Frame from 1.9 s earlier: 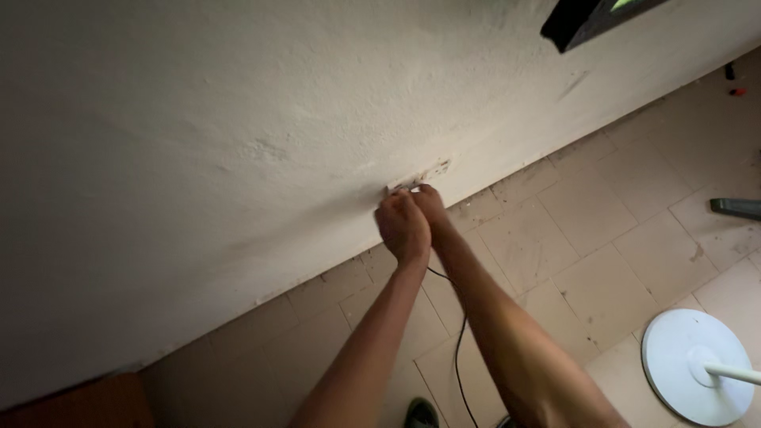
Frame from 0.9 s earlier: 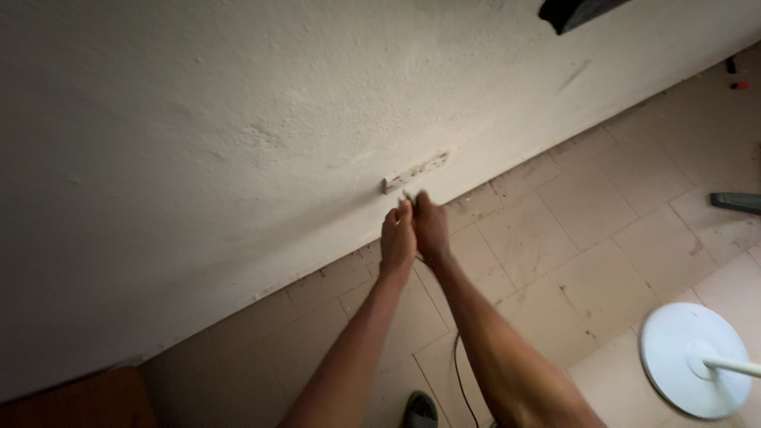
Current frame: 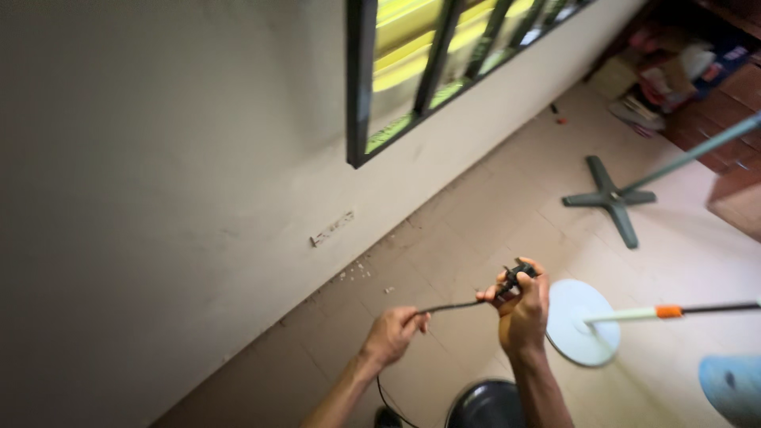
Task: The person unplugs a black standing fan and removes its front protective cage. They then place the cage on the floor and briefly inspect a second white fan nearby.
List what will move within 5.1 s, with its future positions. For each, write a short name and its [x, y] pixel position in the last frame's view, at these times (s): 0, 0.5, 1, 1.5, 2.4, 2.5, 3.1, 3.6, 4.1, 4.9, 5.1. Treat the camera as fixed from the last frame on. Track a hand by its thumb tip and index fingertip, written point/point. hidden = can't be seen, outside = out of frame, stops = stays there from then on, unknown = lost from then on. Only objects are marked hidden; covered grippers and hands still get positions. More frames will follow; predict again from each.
black power cord with plug: [446, 307] [438, 260] [572, 274] outside outside outside hidden hidden outside outside outside
left hand: [427, 315]/[423, 331] [429, 264]/[422, 277] [536, 280]/[532, 288] [730, 318]/[732, 338] [686, 387]/[678, 402] [722, 379]/[708, 391] unknown
right hand: [524, 276]/[520, 263] [463, 315]/[461, 301] [688, 352]/[635, 360] outside outside outside unknown

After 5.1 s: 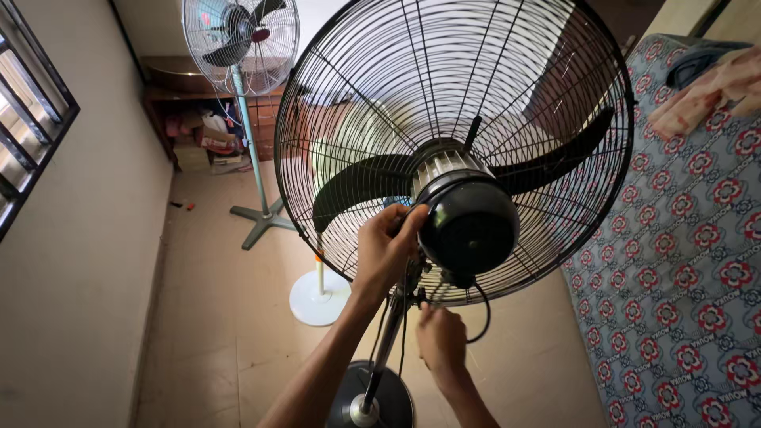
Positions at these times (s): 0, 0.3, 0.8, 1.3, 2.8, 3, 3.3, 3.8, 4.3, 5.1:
black power cord with plug: [440, 188] [414, 217] [411, 246] [406, 206] [424, 220] [427, 223] [418, 220] [401, 233] [419, 211] [409, 227]
left hand: [423, 212]/[420, 230] [387, 257]/[397, 254] [407, 258]/[425, 244] [400, 246]/[412, 247] [401, 325]/[398, 309] [390, 317]/[394, 311] [366, 300]/[376, 297] [394, 305]/[397, 291] [392, 298]/[396, 298] [425, 324]/[428, 342]
right hand: [425, 305]/[424, 330] [399, 326]/[405, 329] [338, 334]/[348, 347] [412, 174]/[421, 181] [378, 369]/[390, 353] [350, 369]/[353, 355] [360, 329]/[365, 325] [388, 179]/[396, 180] [509, 170]/[511, 160] [436, 366]/[433, 363]

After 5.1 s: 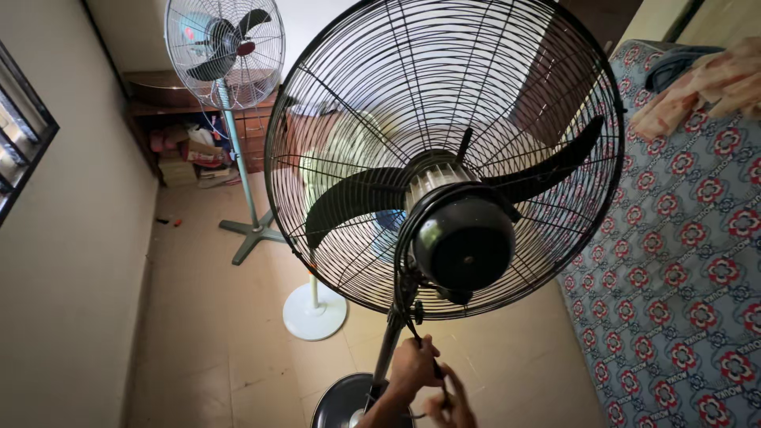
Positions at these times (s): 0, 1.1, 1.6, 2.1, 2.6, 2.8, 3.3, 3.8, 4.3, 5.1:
black power cord with plug: [404, 238] [492, 174] [423, 220] [429, 237] [410, 226] [395, 222] [395, 222] [385, 229] [385, 226] [384, 242]
left hand: [429, 336]/[434, 354] [485, 178]/[489, 190] [454, 162]/[462, 176] [435, 206]/[425, 213] [395, 249]/[401, 254] [384, 287]/[380, 293] [364, 306]/[360, 307] [387, 331]/[383, 331] [408, 353]/[395, 330] [376, 332]/[373, 342]
right hand: [443, 378]/[440, 375] [544, 156]/[522, 166] [413, 264]/[389, 261] [375, 277]/[358, 310] [357, 319]/[355, 342] [357, 336]/[351, 333] [353, 341]/[346, 320] [385, 359]/[398, 341] [405, 359]/[403, 354] [408, 359]/[399, 343]

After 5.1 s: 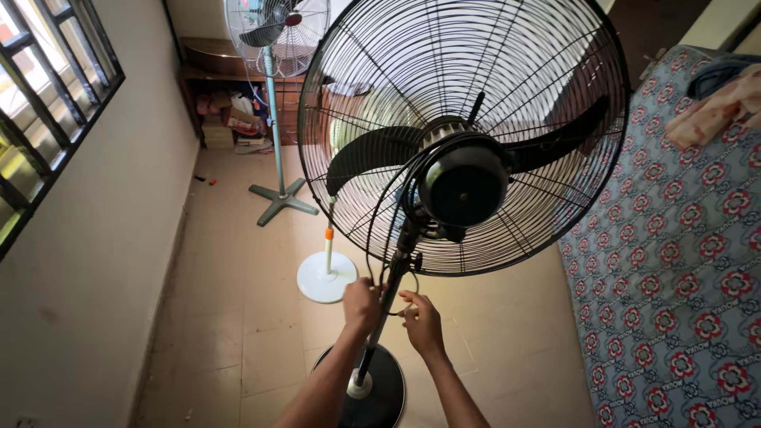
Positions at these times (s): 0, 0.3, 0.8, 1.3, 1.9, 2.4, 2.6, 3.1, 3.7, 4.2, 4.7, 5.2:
black power cord with plug: [402, 190] [402, 190] [372, 131] [372, 131] [372, 131] [372, 131] [372, 131] [372, 131] [372, 131] [372, 131] hidden hidden
left hand: [382, 282]/[378, 291] [375, 280]/[371, 293] [356, 307]/[342, 298] [494, 302]/[492, 283] [558, 183]/[565, 143] [569, 128]/[554, 101] [573, 128]/[550, 103] [506, 106]/[479, 97] [451, 123]/[441, 109] [441, 89]/[435, 75] [453, 77]/[452, 78] [423, 67]/[438, 86]
right hand: [407, 309]/[401, 295] [404, 312]/[402, 305] [410, 315]/[406, 306] [494, 252]/[501, 230] [563, 176]/[585, 150] [594, 117]/[614, 88] [591, 105]/[603, 77] [503, 113]/[500, 94] [430, 85]/[424, 63] [420, 74]/[425, 49] [408, 39]/[408, 4] [396, 49]/[396, 1]

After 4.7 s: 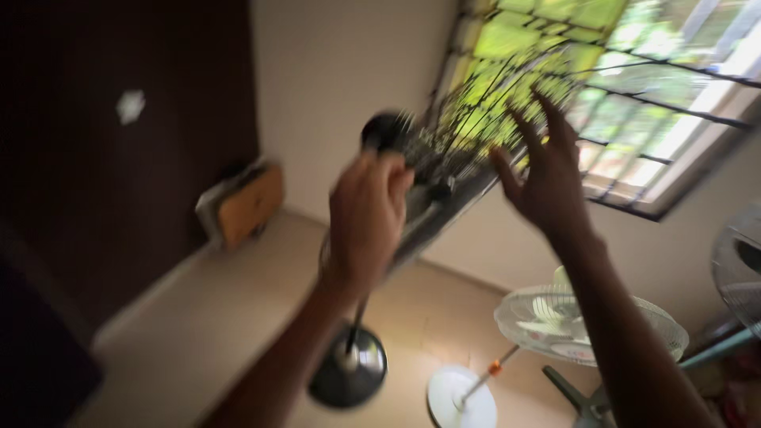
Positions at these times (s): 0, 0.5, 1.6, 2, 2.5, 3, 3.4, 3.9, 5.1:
left hand: [410, 178]/[403, 171] [421, 144]/[389, 155] [377, 142]/[359, 160] [383, 138]/[357, 157] [389, 174]/[373, 167] [384, 181]/[368, 185] [384, 180]/[362, 185] [355, 194]/[342, 177] [321, 200]/[339, 206]
right hand: [493, 149]/[510, 101] [482, 153]/[503, 91] [452, 171]/[469, 115] [451, 172]/[472, 118] [391, 165]/[397, 138] [366, 169]/[380, 160] [371, 154]/[382, 152] [397, 161]/[395, 148] [383, 171]/[392, 148]

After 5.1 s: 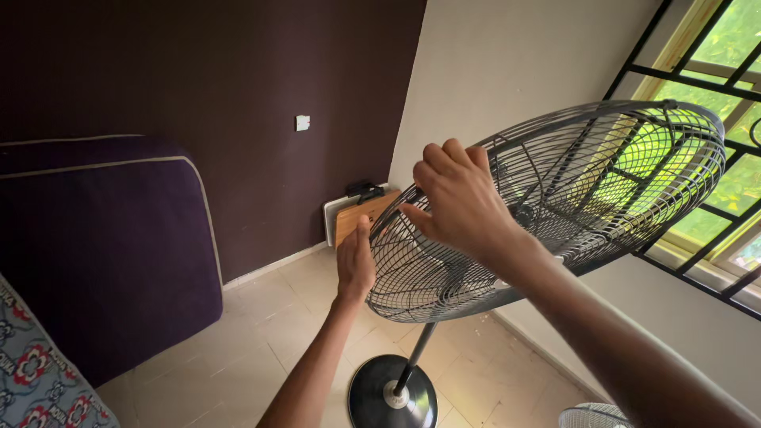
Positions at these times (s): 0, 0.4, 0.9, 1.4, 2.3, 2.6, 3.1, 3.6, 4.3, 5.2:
left hand: [359, 218]/[384, 230] [357, 217]/[377, 218] [357, 218]/[378, 217] [357, 221]/[377, 219] [359, 223]/[377, 218] [360, 223]/[377, 218] [350, 221]/[365, 224] [354, 226]/[371, 224] [421, 245]/[386, 207] [490, 239]/[453, 185]
right hand: [408, 206]/[426, 185] [396, 191]/[419, 182] [395, 183]/[413, 184] [398, 192]/[412, 192] [390, 196]/[415, 188] [387, 201]/[403, 191] [376, 201]/[394, 201] [365, 184]/[393, 196] [424, 198]/[451, 175] [640, 174]/[673, 144]

